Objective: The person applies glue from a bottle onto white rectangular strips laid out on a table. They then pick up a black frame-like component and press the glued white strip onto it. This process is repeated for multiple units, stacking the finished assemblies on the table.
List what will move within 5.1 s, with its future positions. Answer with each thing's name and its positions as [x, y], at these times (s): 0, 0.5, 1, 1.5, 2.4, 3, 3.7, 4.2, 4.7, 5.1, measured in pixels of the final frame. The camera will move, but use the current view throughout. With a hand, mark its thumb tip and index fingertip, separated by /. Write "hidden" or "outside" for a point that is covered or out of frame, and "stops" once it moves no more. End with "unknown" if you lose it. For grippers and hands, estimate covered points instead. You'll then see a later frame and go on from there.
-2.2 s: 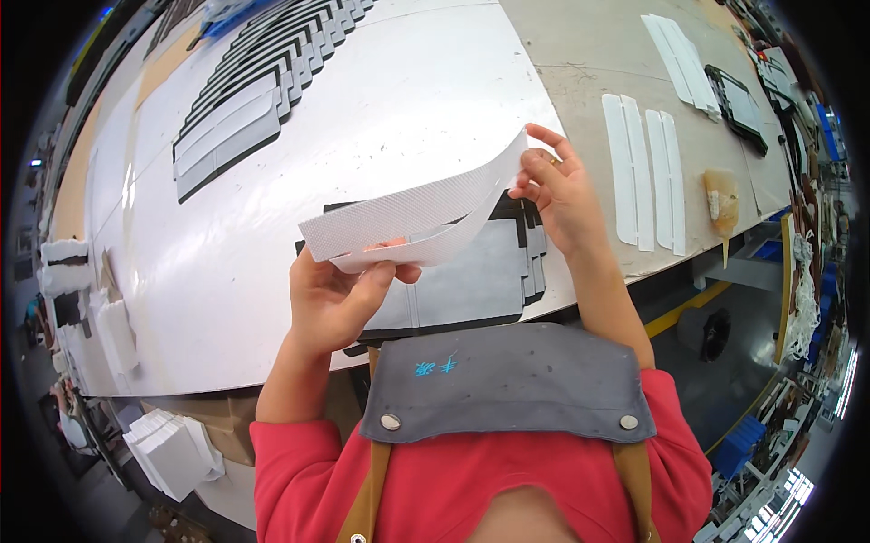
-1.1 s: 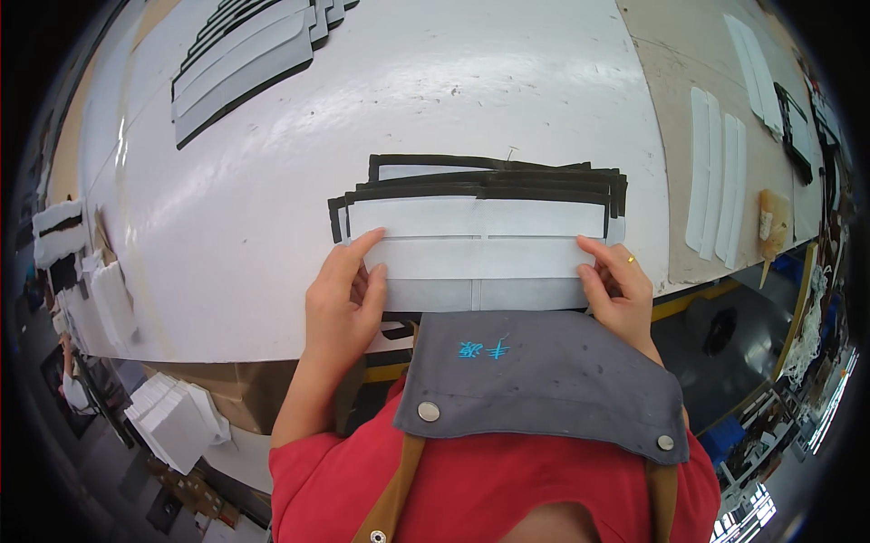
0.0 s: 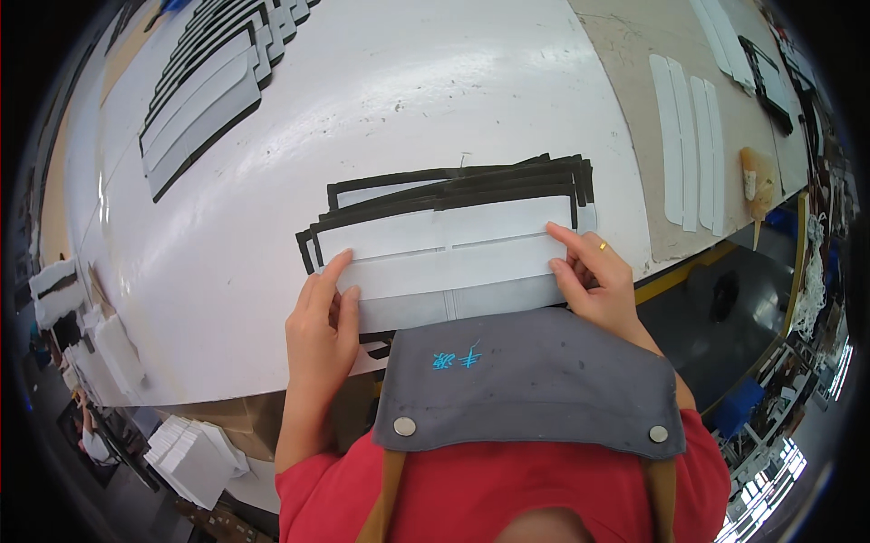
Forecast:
white slotted strip: [447, 247] [455, 242] [462, 246] [465, 245] [427, 255] [166, 132] [176, 134] stops
black-edged gray panel: [447, 266] [447, 266] [447, 266] [447, 266] [434, 269] [173, 144] [180, 147] stops
white slotted strip: [676, 140] [676, 140] [676, 140] [676, 140] [676, 140] [676, 140] [676, 140] [664, 146] [659, 26] [508, 94]
left hand: [349, 294]/[347, 254] [432, 261]/[443, 249] [436, 267]/[442, 258] [443, 267]/[452, 256] [309, 256]/[281, 215] [135, 172]/[120, 168] [141, 173]/[117, 174] [210, 91]/[202, 73] [418, 155]/[430, 142] [376, 191]/[376, 174]
right hand: [555, 263]/[548, 229] [492, 212]/[493, 197] [479, 212]/[478, 210] [482, 206]/[480, 199] [456, 202]/[456, 192] [244, 57]/[255, 32] [305, 21]/[316, 17] [654, 79]/[656, 79] [727, 54]/[723, 37] [665, 114]/[666, 91]

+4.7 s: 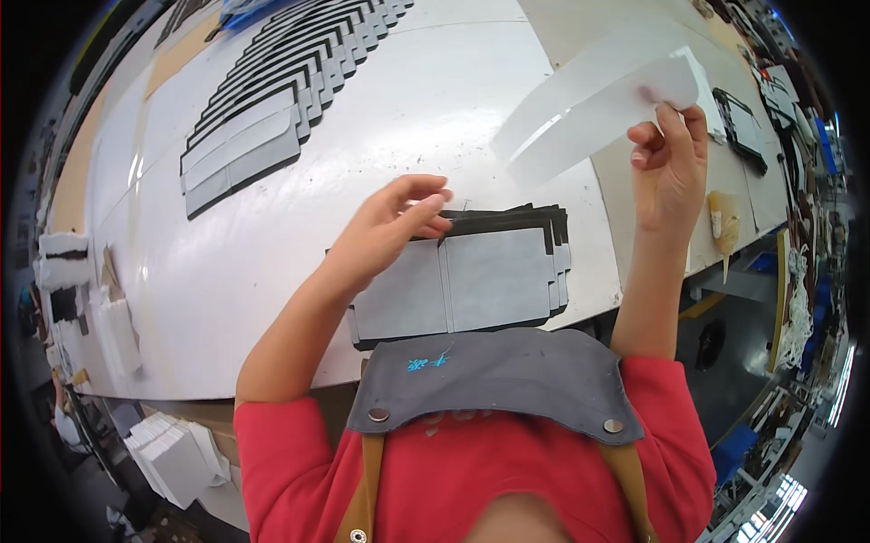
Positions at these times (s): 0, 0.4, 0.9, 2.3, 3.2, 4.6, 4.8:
white slotted strip: [598, 102] [500, 153] [453, 272] [449, 269] [447, 271] [408, 262] [344, 236]
black-edged gray panel: [447, 282] [447, 282] [447, 282] [447, 282] [447, 282] [415, 275] [352, 250]
left hand: [435, 196]/[443, 188] [401, 219]/[401, 208] [367, 317]/[351, 303] [361, 307]/[363, 280] [417, 301]/[424, 292] [323, 272]/[309, 238] [269, 253]/[251, 224]
right hand: [664, 110]/[664, 96] [615, 165]/[619, 148] [549, 282]/[553, 253] [545, 276]/[535, 250] [469, 250]/[468, 243] [455, 228]/[456, 218] [420, 199]/[412, 174]

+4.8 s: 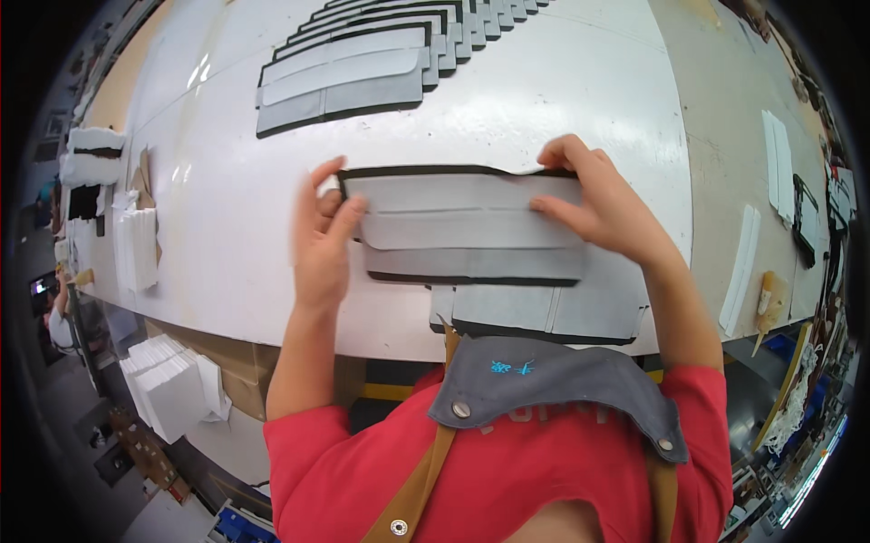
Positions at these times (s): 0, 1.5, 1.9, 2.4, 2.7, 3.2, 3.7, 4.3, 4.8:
white slotted strip: [465, 212] [333, 82] stops
black-edged gray panel: [466, 228] [335, 97] stops
white slotted strip: [742, 269] [742, 269] [742, 247] [766, 209] [707, 170] [575, 258] [563, 268] stops
left hand: [358, 202]/[342, 162] [248, 85]/[226, 75] [318, 54]/[310, 35] [477, 123]/[484, 93] [569, 192]/[546, 136] [475, 274]/[467, 259] [468, 291]/[462, 248] [474, 288]/[473, 249] [460, 284]/[467, 247]
right hand: [547, 197]/[547, 169] [448, 49]/[456, 27] [739, 218]/[739, 218] [764, 197]/[760, 197] [752, 208]/[745, 192] [654, 285]/[670, 258] [629, 306]/[634, 279] stops

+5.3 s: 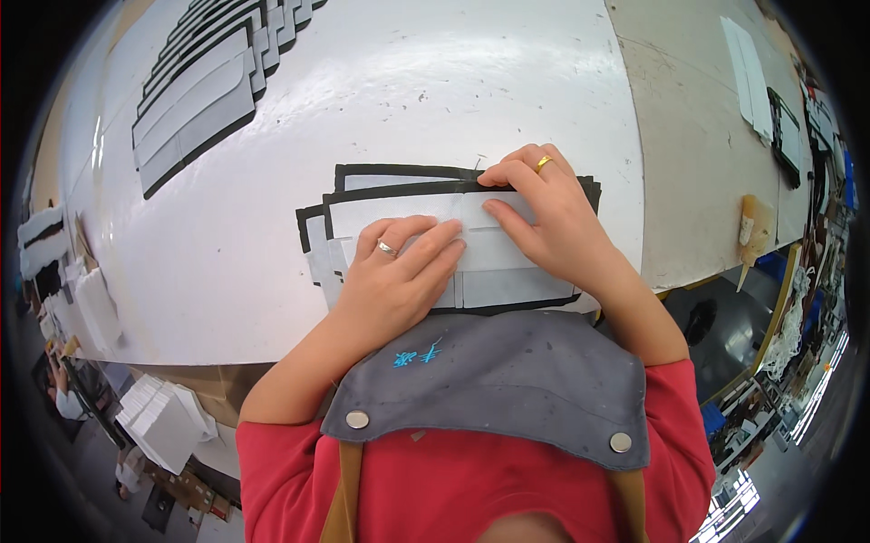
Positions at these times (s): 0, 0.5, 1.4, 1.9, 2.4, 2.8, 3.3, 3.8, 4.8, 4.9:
white slotted strip: [465, 228] [470, 230] [472, 230] [472, 230] [472, 230] [472, 230] [472, 230] [448, 229] [242, 191] [206, 166]
black-edged gray panel: [464, 250] [464, 250] [464, 250] [464, 250] [464, 250] [464, 250] [464, 250] [451, 248] [251, 210] [213, 181]
left hand: [436, 266]/[452, 244] [443, 275]/[456, 259] [449, 276]/[464, 265] [447, 278]/[466, 266] [433, 263]/[458, 236] [429, 270]/[455, 236] [279, 242]/[272, 208] [317, 239]/[300, 202] [174, 220]/[149, 204] [144, 202]/[124, 190]
right hand: [497, 207]/[495, 186] [494, 205]/[495, 188] [483, 201]/[487, 194] [502, 208]/[496, 202] [517, 242]/[498, 221] [516, 260]/[500, 208] [538, 202]/[528, 171] [495, 191]/[496, 186] [363, 113]/[357, 96] [303, 85]/[301, 66]

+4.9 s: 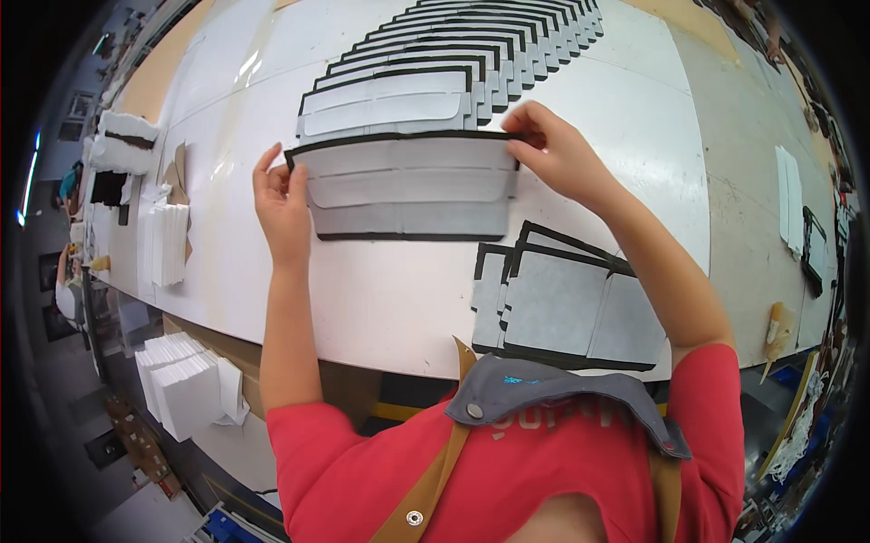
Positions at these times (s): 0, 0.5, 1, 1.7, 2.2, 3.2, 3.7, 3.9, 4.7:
white slotted strip: [404, 170] [361, 117] [364, 116] [345, 122] stops
black-edged gray panel: [404, 186] [362, 132] [366, 131] [346, 136] stops
white slotted strip: hidden hidden hidden hidden hidden [781, 197] [767, 235] [762, 252] [758, 257]
left hand: [300, 169]/[281, 146] [291, 118]/[275, 105] [291, 120]/[277, 103] [389, 125]/[386, 110] [386, 123]/[383, 107] [589, 123]/[604, 110] [722, 227]/[716, 216] [716, 236]/[708, 227] [715, 254]/[707, 245]
right hand: [508, 147]/[507, 131] [446, 93]/[454, 73] [444, 89]/[450, 72] [384, 86]/[384, 82] [383, 81]/[383, 81] [775, 209]/[781, 212] [751, 236]/[745, 237] [731, 256]/[732, 255] [715, 260]/[713, 256]

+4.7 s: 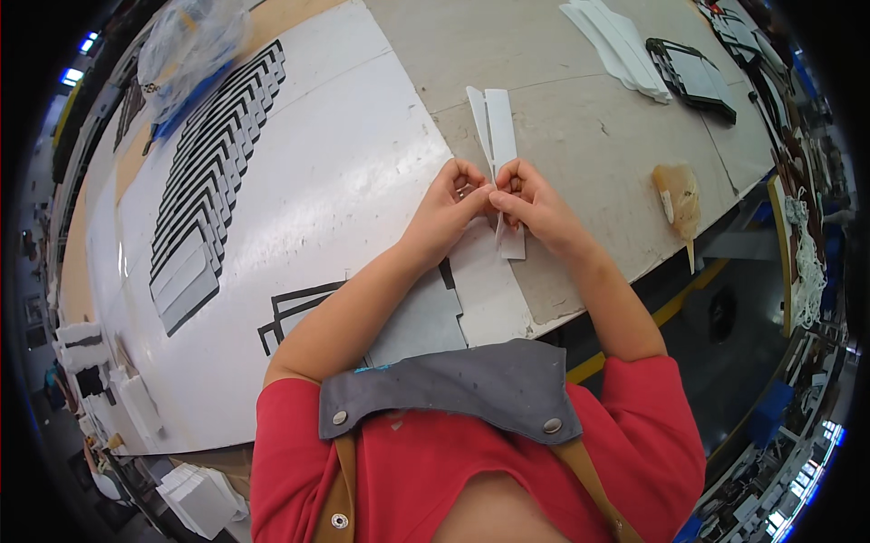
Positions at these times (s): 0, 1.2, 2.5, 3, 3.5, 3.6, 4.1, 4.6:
white slotted strip: [503, 160] [486, 163] [576, 179] stops
white slotted strip: [483, 147] [464, 156] [487, 212] [503, 199] stops
white slotted strip: hidden hidden hidden [619, 52] [620, 47] [617, 42] [621, 41] [768, 94]
left hand: [491, 186]/[481, 182] [493, 194]/[484, 185] [494, 196]/[500, 186] [516, 233]/[530, 215] [560, 164]/[571, 148] [586, 126]/[596, 110] [621, 93]/[623, 74] [639, 81]/[635, 65]
right hand: [490, 194]/[497, 187] [502, 197]/[502, 186] [526, 198]/[523, 189] [616, 57]/[620, 53] [624, 60]/[627, 57] [619, 59]/[621, 56] [625, 59]/[624, 61] [778, 117]/[777, 119]

